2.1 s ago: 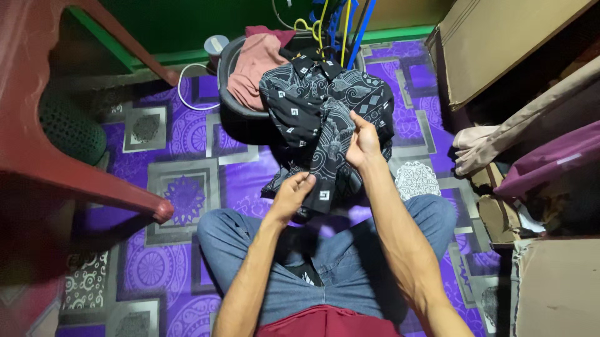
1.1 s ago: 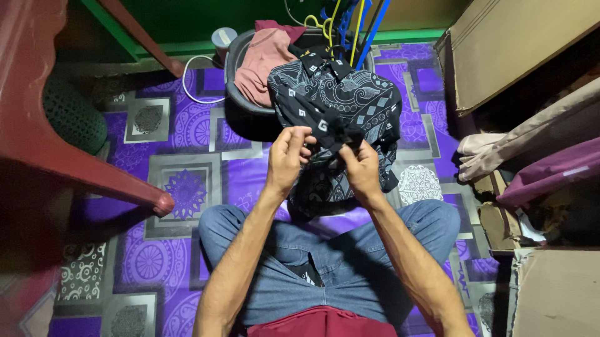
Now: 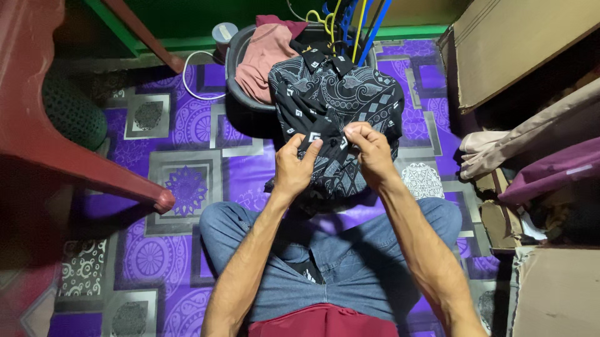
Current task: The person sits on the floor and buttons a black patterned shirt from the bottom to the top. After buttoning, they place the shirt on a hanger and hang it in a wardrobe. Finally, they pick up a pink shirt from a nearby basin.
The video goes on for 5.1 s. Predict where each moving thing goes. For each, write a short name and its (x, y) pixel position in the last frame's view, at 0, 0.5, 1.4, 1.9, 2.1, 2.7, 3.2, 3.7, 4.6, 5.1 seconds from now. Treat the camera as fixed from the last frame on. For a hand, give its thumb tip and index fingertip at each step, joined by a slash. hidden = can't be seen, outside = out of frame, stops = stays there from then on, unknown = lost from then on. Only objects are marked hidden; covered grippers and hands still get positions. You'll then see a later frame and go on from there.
black patterned shirt: (337, 120) (336, 122) (339, 119) (339, 119) (338, 119) (337, 120) (328, 129) (327, 121) (318, 111) (319, 126)
left hand: (319, 142)/(315, 145) (310, 138)/(318, 151) (309, 142)/(304, 131) (312, 136)/(311, 152) (303, 134)/(304, 147) (286, 129)/(286, 141) (236, 125)/(228, 126) (314, 95)/(309, 94) (362, 123)/(353, 123) (327, 114)/(327, 126)
right hand: (350, 130)/(345, 135) (336, 144)/(325, 150) (344, 147)/(329, 148) (340, 150)/(327, 152) (332, 162)/(323, 153) (350, 152)/(327, 166) (355, 137)/(353, 146) (389, 114)/(405, 95) (359, 99)/(358, 103) (346, 113)/(347, 113)

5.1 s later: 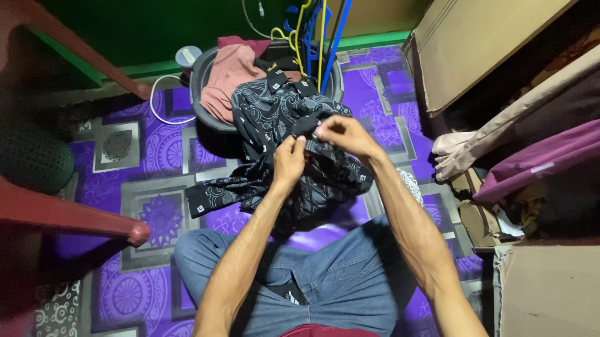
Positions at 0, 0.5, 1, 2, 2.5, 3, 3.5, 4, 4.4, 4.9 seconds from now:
left hand: (302, 138)/(304, 148) (274, 124)/(282, 132) (307, 147)/(304, 148) (265, 192)/(277, 177) (273, 181)/(250, 172) (273, 180)/(264, 182) (269, 181)/(272, 179) (284, 189)/(281, 188) (251, 178)/(276, 187) (205, 174)/(217, 179)
right hand: (320, 135)/(322, 134) (341, 153)/(346, 159) (359, 114)/(352, 121) (298, 187)/(294, 167) (303, 184)/(304, 176) (300, 188)/(302, 180) (292, 203)/(297, 200) (291, 182)/(290, 184) (291, 184)/(291, 188) (299, 186)/(301, 187)

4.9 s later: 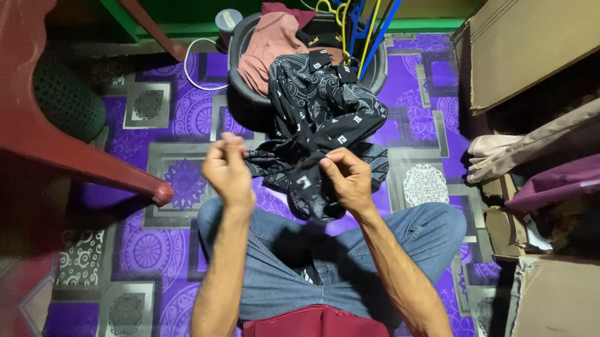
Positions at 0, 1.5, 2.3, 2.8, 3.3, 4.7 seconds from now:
left hand: (230, 135)/(241, 142) (331, 128)/(327, 128) (343, 138)/(341, 134) (300, 124)/(297, 133) (332, 141)/(329, 140) (340, 130)/(330, 134)
right hand: (322, 162)/(324, 164) (365, 132)/(363, 138) (358, 135)/(354, 130) (363, 138)/(354, 133) (354, 139)/(345, 143) (348, 120)/(347, 121)

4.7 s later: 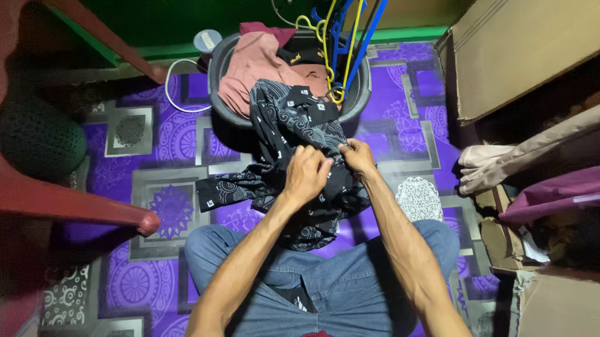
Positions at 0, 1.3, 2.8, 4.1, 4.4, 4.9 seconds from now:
black patterned shirt: (302, 154) (309, 173) (303, 176) (315, 182) (328, 190) (360, 206)
black plastic hanger: hidden (271, 90) (268, 93) (336, 98) (349, 99) (410, 90)
left hand: (331, 161)/(322, 166) (249, 121)/(228, 116) (257, 121)/(248, 113) (313, 150)/(313, 145) (325, 143)/(309, 142) (331, 150)/(317, 122)
right hand: (340, 145)/(340, 146) (401, 142)/(398, 149) (367, 131)/(371, 137) (346, 133)/(354, 132) (367, 142)/(378, 132) (421, 124)/(444, 145)

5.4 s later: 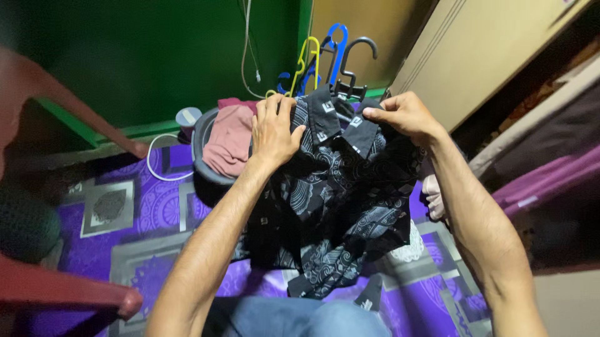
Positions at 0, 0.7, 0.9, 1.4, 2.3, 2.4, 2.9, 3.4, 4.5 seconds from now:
black patterned shirt: (330, 187) (322, 136) (323, 134) (314, 118) (461, 153) (505, 166) (566, 217) (520, 216) outside
black plastic hanger: (350, 88) (335, 46) (337, 44) (343, 31) (594, 31) outside outside outside outside
left hand: (303, 129)/(293, 102) (315, 62)/(307, 52) (315, 57)/(308, 52) (315, 41)/(311, 35) (546, 22)/(532, 15) outside/(580, 20) outside outside outside
right hand: (366, 113)/(385, 124) (364, 75)/(365, 56) (367, 62)/(365, 58) (364, 43)/(365, 32) outside outside outside outside outside

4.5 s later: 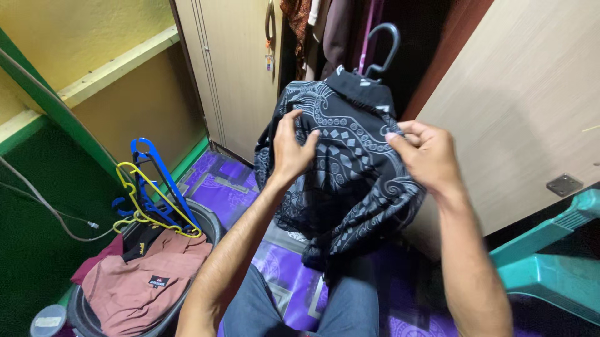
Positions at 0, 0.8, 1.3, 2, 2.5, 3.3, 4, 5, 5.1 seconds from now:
black patterned shirt: (342, 168) (428, 121) (445, 18) outside outside outside (403, 21) (375, 13) (372, 11)
black plastic hanger: (369, 73) outside outside outside outside hidden hidden hidden hidden
left hand: (316, 131)/(300, 109) (460, 44)/(442, 0) outside outside outside outside (377, 35)/(374, 31) (347, 32)/(342, 22) (344, 35)/(342, 26)
right hand: (390, 137)/(389, 132) (524, 41)/(538, 19) outside outside outside outside (397, 36)/(411, 17) (362, 39)/(368, 26) (350, 46)/(349, 40)

